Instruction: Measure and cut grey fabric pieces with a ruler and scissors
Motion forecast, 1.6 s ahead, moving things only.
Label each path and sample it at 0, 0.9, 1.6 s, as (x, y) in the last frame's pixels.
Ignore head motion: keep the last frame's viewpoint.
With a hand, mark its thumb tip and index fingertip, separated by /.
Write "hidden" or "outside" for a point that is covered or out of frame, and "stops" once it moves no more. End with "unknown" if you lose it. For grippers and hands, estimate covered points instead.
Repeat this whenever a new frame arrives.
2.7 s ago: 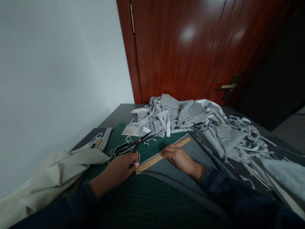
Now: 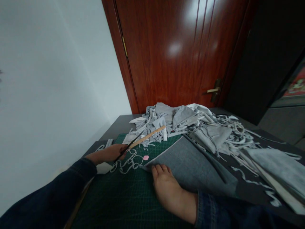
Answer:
black scissors: hidden (129, 169) (119, 174)
large grey fabric piece: (188, 167) (195, 162) (194, 161)
right hand: (156, 178)/(151, 170) (160, 162)/(156, 161) (162, 161)/(157, 159)

